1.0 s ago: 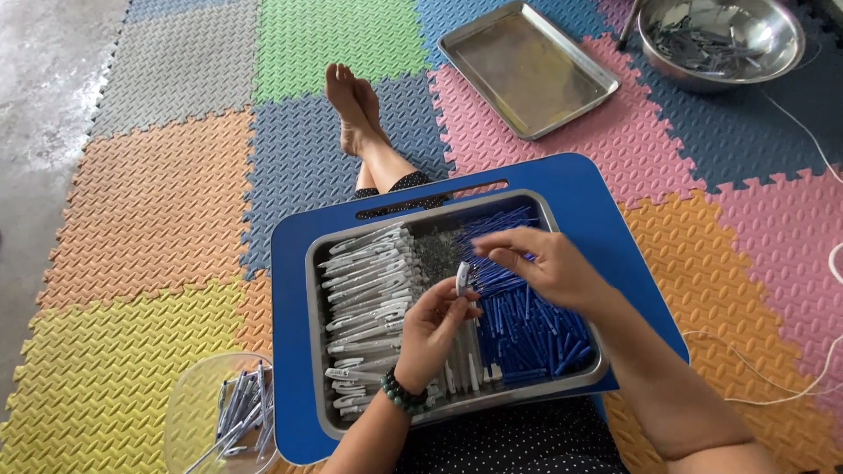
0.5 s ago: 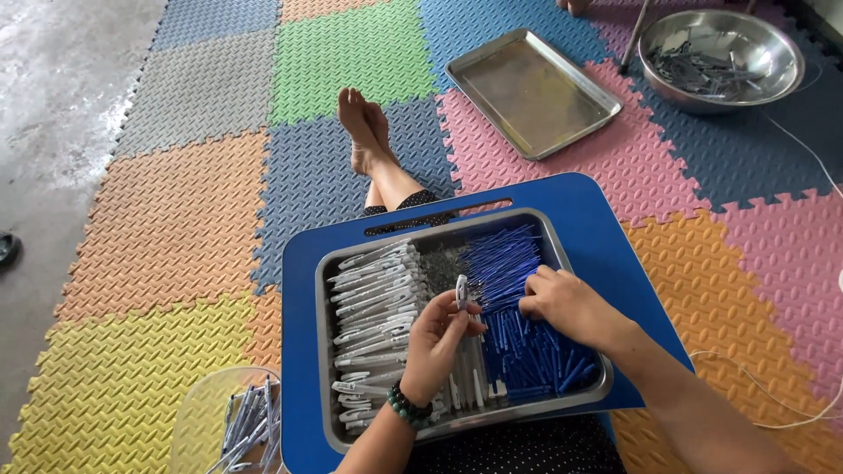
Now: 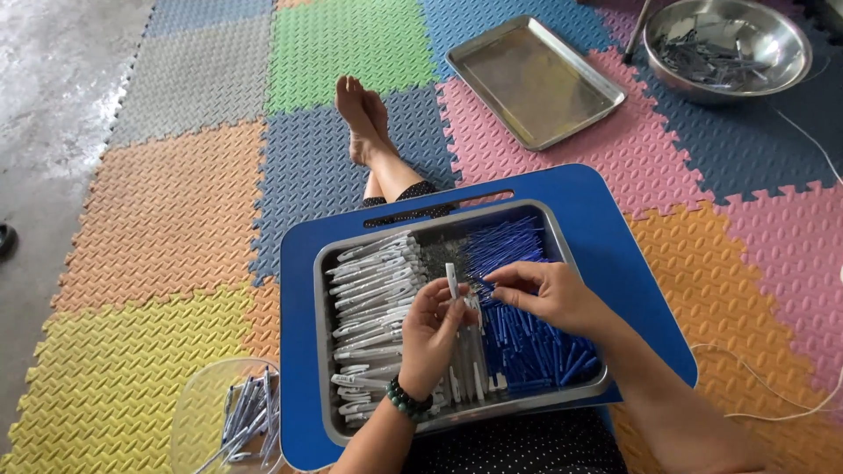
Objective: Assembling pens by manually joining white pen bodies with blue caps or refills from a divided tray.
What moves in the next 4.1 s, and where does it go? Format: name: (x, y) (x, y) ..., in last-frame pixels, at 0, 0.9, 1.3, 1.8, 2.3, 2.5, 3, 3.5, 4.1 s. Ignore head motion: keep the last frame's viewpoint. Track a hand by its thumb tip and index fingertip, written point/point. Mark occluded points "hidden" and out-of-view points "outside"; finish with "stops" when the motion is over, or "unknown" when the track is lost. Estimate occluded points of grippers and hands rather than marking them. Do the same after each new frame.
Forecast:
white pen body: (453, 283) (472, 289) (476, 290) (477, 290) (475, 289) (477, 290) (478, 290) (439, 281) (182, 427)
blue pen plunger cap: (485, 283) (486, 255) (485, 261) (481, 266) hidden hidden hidden hidden hidden
left hand: (462, 306)/(456, 282) (470, 310)/(472, 287) (476, 319)/(478, 290) (473, 317)/(478, 294) (472, 315)/(477, 300) (471, 316)/(478, 303) (472, 316)/(479, 303) (444, 307)/(441, 281) (202, 391)/(190, 389)
right hand: (500, 300)/(488, 281) (496, 252)/(488, 233) (488, 255)/(483, 237) (486, 260)/(482, 255) (482, 265)/(481, 270) (485, 269)/(482, 271) (486, 270)/(479, 271) (472, 284)/(457, 276) (460, 284)/(462, 280)

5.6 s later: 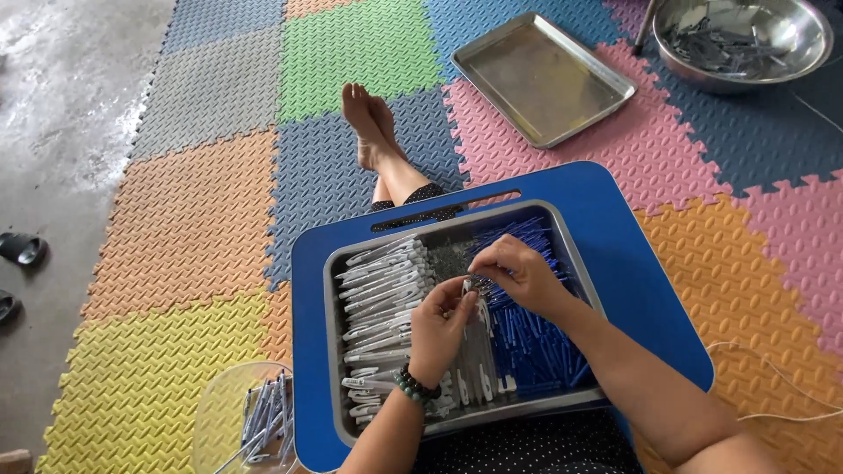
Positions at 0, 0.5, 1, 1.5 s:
right hand: (477, 270)/(471, 271) (475, 278)/(465, 277) (532, 238)/(518, 232) (517, 250)/(514, 241)

